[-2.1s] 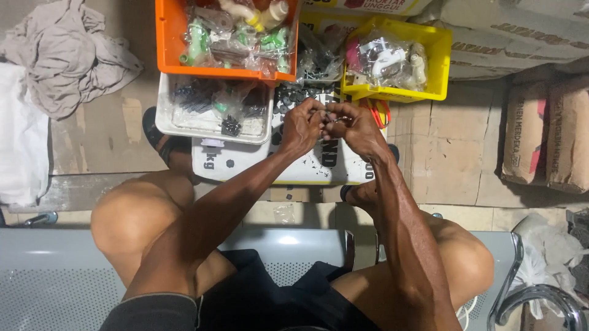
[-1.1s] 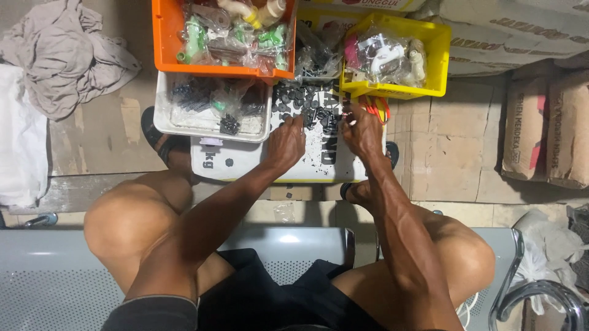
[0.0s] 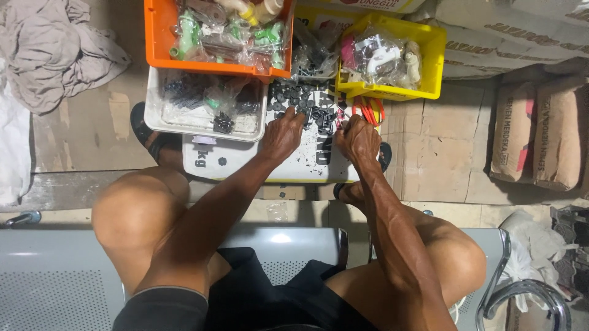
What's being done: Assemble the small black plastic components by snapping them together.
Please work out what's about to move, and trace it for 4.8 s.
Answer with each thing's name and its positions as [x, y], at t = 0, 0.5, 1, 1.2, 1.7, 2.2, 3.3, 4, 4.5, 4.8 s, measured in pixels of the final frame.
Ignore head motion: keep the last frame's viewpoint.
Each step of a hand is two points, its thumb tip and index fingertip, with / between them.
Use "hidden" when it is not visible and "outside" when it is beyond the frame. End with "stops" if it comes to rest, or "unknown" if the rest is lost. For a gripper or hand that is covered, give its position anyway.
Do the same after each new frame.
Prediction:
small black plastic clip: hidden hidden [306, 117] [304, 115] [320, 118] [320, 114] hidden hidden hidden hidden
left hand: [298, 124]/[299, 124] [300, 123]/[299, 127] [310, 116]/[312, 114] [309, 115]/[312, 111] [315, 120]/[321, 117] [311, 118]/[316, 115] [286, 132]/[291, 125] [290, 128]/[291, 126] [312, 115]/[316, 113] [314, 115]/[316, 112]
right hand: [342, 132]/[348, 131] [341, 133]/[343, 133] [329, 130]/[324, 131] [324, 128]/[322, 132] [325, 125]/[322, 126] [325, 125]/[329, 120] [352, 132]/[350, 130] [343, 120]/[342, 117] [326, 124]/[324, 124] [327, 125]/[326, 126]

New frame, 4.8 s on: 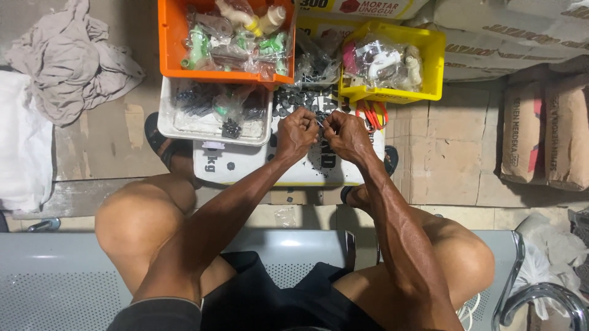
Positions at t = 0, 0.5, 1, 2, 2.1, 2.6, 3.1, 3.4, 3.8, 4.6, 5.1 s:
small black plastic clip: [311, 120] [321, 117] [325, 120] hidden hidden hidden hidden hidden hidden hidden hidden
small black plastic clip: hidden hidden hidden hidden hidden [306, 120] [317, 122] [324, 122] [336, 123] hidden hidden
left hand: [314, 121]/[316, 118] [313, 119]/[318, 116] [318, 123]/[326, 123] [300, 128]/[300, 132] [305, 130]/[309, 133] [310, 123]/[313, 119] [313, 124]/[318, 120] [316, 124]/[321, 120] [308, 125]/[310, 122] [292, 133]/[294, 131] [296, 130]/[297, 131]
right hand: [326, 130]/[326, 131] [320, 131]/[326, 106] [327, 127]/[327, 123] [351, 137]/[345, 134] [351, 136]/[348, 132] [323, 130]/[320, 130] [324, 128]/[321, 125] [324, 129]/[324, 117] [333, 134]/[336, 129] [345, 131]/[345, 130] [344, 132]/[350, 136]

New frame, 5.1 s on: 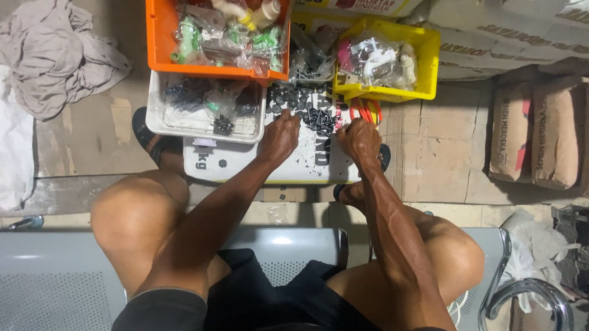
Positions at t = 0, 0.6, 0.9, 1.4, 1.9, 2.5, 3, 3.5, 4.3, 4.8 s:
small black plastic clip: hidden hidden hidden [300, 116] [318, 121] [315, 117] [339, 112] hidden hidden hidden
left hand: [294, 128]/[295, 129] [294, 127]/[298, 129] [295, 128]/[297, 128] [304, 118]/[308, 114] [313, 125]/[320, 123] [310, 118]/[315, 116] [301, 129]/[300, 123] [294, 132]/[295, 124] [298, 126]/[296, 120] [305, 115]/[306, 115]
right hand: [343, 131]/[348, 134] [330, 125]/[332, 128] [327, 126]/[327, 130] [318, 129]/[320, 135] [322, 126]/[322, 131] [312, 122]/[317, 113] [340, 116]/[336, 110] [339, 122]/[337, 113] [337, 128]/[337, 124] [332, 117]/[333, 104]

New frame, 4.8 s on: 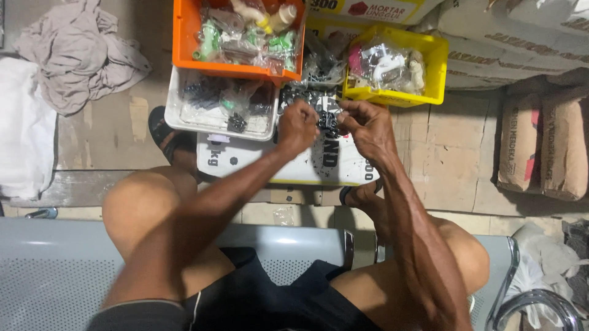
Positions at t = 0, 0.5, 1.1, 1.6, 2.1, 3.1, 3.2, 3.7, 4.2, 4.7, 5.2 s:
small black plastic clip: [311, 112] [323, 107] [331, 118] [343, 130] hidden hidden hidden hidden hidden hidden hidden
small black plastic clip: hidden hidden hidden hidden hidden [323, 128] [324, 127] [333, 114] hidden hidden hidden
left hand: [312, 115]/[314, 115] [326, 107]/[324, 101] [326, 117]/[331, 114] [316, 141]/[321, 137] [311, 154]/[310, 152] [317, 128]/[321, 132] [318, 129]/[319, 135] [331, 113]/[330, 117] [329, 125]/[328, 123] [301, 131]/[299, 134] [305, 128]/[306, 121]
right hand: [339, 116]/[340, 104] [336, 126]/[336, 113] [329, 124]/[335, 114] [334, 129]/[340, 125] [324, 144]/[324, 136] [333, 130]/[328, 124] [327, 130]/[326, 126] [330, 117]/[334, 112] [335, 148]/[340, 144] [354, 156]/[354, 157] [326, 133]/[325, 121]

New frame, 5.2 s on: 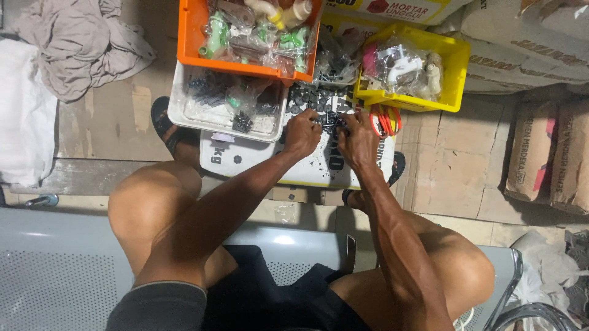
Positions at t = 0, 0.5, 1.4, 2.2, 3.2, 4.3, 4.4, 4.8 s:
small black plastic clip: hidden hidden [329, 121] [338, 113] hidden hidden hidden hidden
left hand: [318, 126]/[319, 118] [325, 131]/[325, 133] [329, 120]/[332, 122] [341, 110]/[335, 109] [327, 98]/[329, 102] [315, 135]/[314, 137] stops
right hand: [341, 132]/[340, 119] [342, 133]/[338, 126] [350, 130]/[345, 127] [340, 118]/[346, 114] [322, 138]/[322, 134] [344, 140]/[346, 132] [343, 141]/[344, 134] [346, 134]/[344, 127]

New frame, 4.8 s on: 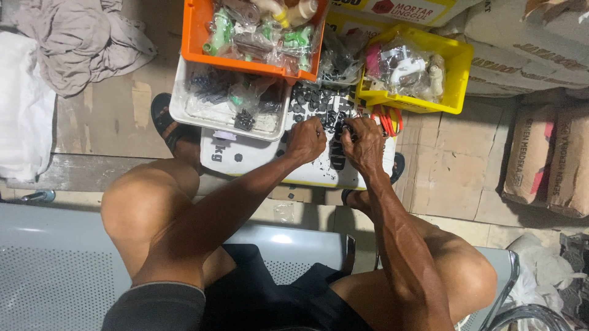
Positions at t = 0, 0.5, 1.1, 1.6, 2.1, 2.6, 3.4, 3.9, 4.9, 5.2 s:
left hand: [320, 131]/[319, 133] [332, 124]/[337, 124] [336, 122]/[338, 114] [343, 112]/[344, 114] [348, 119]/[344, 114] [334, 108]/[334, 109] [332, 123]/[332, 126] [329, 122]/[329, 127] [338, 121]/[341, 124] [347, 115]/[344, 108]
right hand: [346, 130]/[345, 123] [352, 121]/[348, 114] [345, 121]/[346, 118] [339, 123]/[344, 115] [341, 137]/[344, 132] [346, 119]/[347, 115] [350, 144]/[350, 138] [344, 135]/[347, 130] [349, 122]/[349, 121] [352, 119]/[353, 115]

